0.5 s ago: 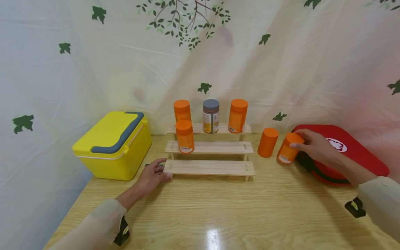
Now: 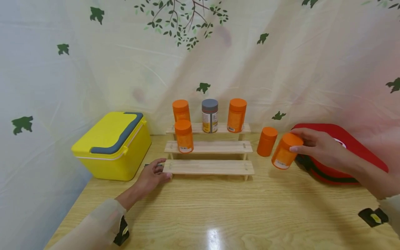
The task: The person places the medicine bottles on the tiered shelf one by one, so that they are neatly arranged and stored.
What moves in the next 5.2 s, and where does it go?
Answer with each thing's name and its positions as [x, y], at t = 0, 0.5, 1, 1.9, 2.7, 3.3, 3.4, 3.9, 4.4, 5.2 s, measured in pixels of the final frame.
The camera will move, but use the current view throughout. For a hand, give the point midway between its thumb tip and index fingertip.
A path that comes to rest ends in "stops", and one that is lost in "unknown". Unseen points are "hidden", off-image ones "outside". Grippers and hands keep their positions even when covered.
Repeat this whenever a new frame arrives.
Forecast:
orange medicine bottle with label: [287, 151] [270, 145] [246, 139] [217, 136] stops
right hand: [288, 142] [271, 135] [248, 129] [217, 127] [212, 126] [213, 125] [213, 125] [218, 120] [243, 122] [284, 134]

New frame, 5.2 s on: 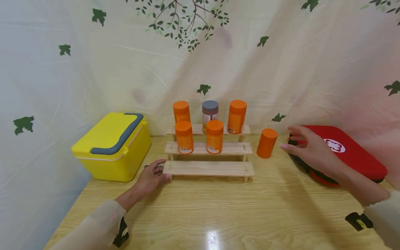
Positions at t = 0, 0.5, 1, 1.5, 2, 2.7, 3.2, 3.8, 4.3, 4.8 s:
plain orange medicine bottle: [267, 143] [267, 143] [267, 143] [266, 142] [267, 143] [279, 147] [271, 140] [249, 137] [240, 138] [238, 137]
right hand: [283, 136] [280, 135] [271, 135] [267, 135] [267, 137] [278, 139] [272, 132] [250, 129] [240, 131] [238, 131]

